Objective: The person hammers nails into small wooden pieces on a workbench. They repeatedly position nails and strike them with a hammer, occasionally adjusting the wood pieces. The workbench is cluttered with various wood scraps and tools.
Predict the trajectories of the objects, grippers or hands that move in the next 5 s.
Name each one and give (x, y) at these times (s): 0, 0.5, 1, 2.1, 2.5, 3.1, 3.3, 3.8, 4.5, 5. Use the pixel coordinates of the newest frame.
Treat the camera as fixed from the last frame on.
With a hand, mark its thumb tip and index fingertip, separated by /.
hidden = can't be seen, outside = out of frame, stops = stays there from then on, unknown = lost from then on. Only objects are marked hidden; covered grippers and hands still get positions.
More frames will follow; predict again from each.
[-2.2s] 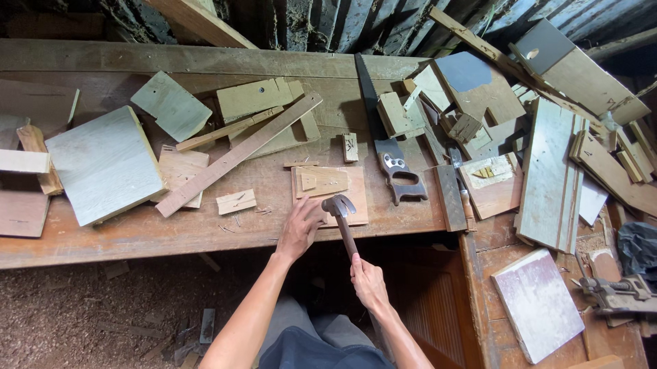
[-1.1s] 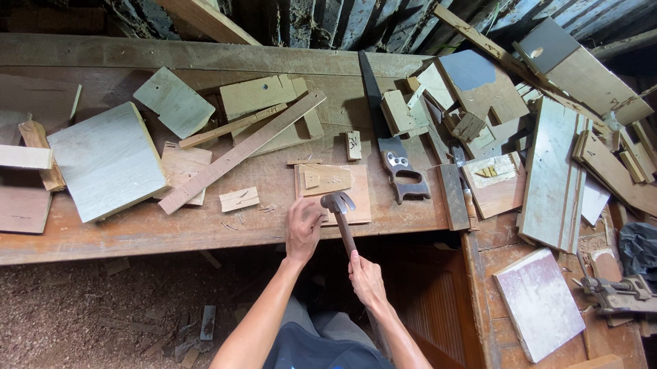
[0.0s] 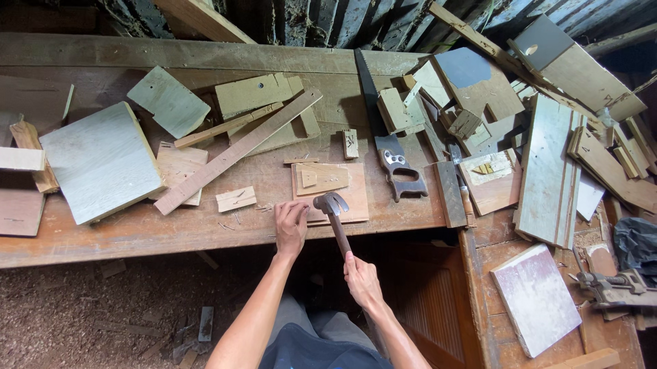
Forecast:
left hand: (307, 210)/(306, 204) (306, 211)/(306, 203) (307, 209)/(305, 204) (306, 209)/(303, 203) (307, 210)/(305, 205) (303, 227)/(307, 214) stops

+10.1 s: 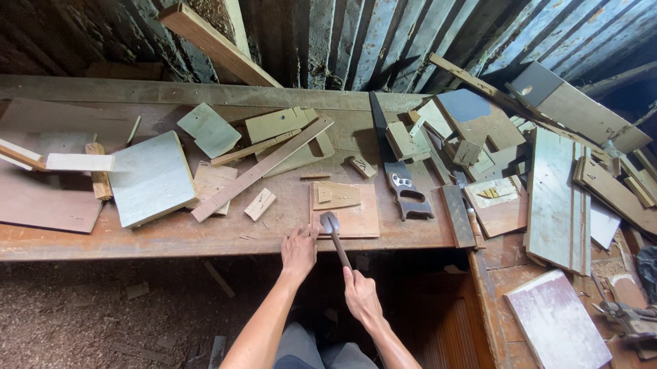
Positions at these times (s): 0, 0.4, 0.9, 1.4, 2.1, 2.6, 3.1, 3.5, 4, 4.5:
claw hammer with wooden handle: (338, 243) (340, 243) (342, 241) (337, 239) (336, 240) (342, 241) (340, 242) (334, 240) (338, 241) (352, 241)

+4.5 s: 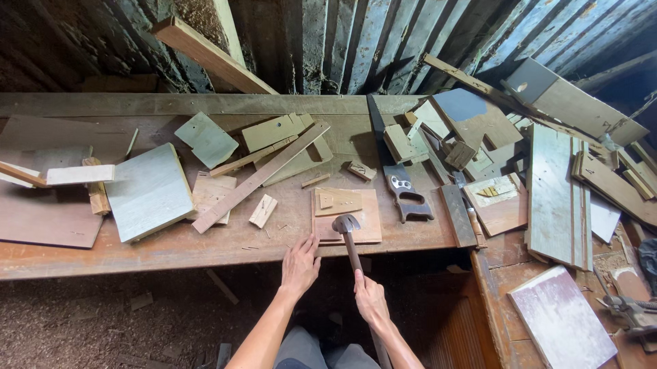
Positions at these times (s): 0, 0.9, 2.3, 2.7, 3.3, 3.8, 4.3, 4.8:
claw hammer with wooden handle: (351, 246) (343, 250) (354, 260) (340, 253) (336, 248) (335, 251) (333, 249) (338, 251)
left hand: (318, 259)/(316, 238) (316, 260)/(317, 238) (325, 239)/(317, 222) (323, 235)/(311, 238) stops
right hand: (359, 271)/(359, 296) (350, 276)/(353, 291) (362, 284)/(361, 309) (343, 277)/(340, 300) (332, 274)/(326, 292) stops

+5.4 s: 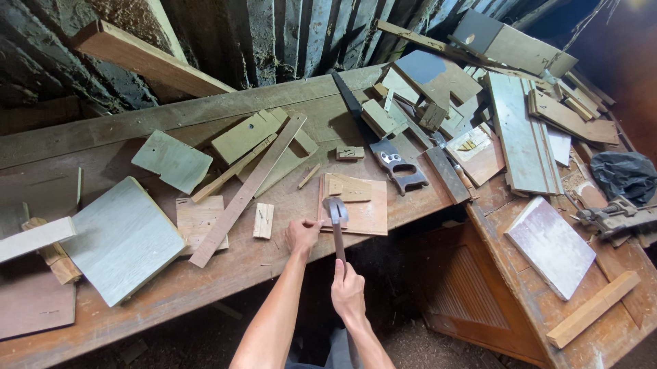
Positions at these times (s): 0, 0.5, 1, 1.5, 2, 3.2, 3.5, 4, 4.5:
claw hammer with wooden handle: (338, 233) (338, 235) (346, 228) (346, 235) (357, 234) (376, 234) (377, 222) (372, 214) (359, 212)
small plywood board with nailed-on wood pieces: (353, 203) (353, 203) (353, 203) (353, 203) (353, 203) (352, 201) (349, 201) (356, 194) (322, 199)
left hand: (322, 221)/(316, 225) (323, 221)/(316, 227) (323, 222)/(316, 226) (324, 223)/(317, 229) (328, 223)/(323, 226) (347, 219)/(311, 226) (347, 221)/(308, 226) (352, 210)/(322, 231) (323, 212)/(293, 231)
right hand: (339, 259)/(337, 276) (340, 260)/(338, 279) (350, 255)/(346, 273) (352, 256)/(349, 274) (363, 259)/(356, 283) (386, 258)/(382, 282) (393, 243)/(392, 267) (390, 235)/(393, 261) (375, 228)/(381, 251)

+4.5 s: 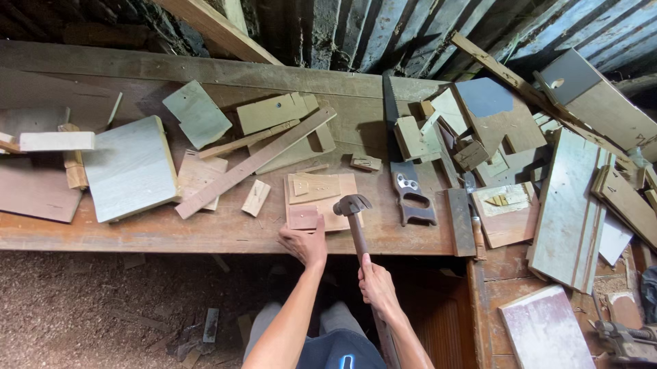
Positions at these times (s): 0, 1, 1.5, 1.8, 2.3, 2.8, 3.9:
claw hammer with wooden handle: (357, 230) (335, 235) (343, 239) (344, 243) (346, 243) (342, 244) (328, 226)
left hand: (324, 215)/(289, 221) (294, 218)/(296, 213) (300, 213)/(298, 209) (302, 214)/(302, 209) stops
right hand: (366, 252)/(363, 278) (340, 260)/(330, 284) (351, 266)/(343, 291) (351, 270)/(344, 294) (352, 269)/(345, 294) (349, 269)/(342, 295) (328, 255)/(319, 268)

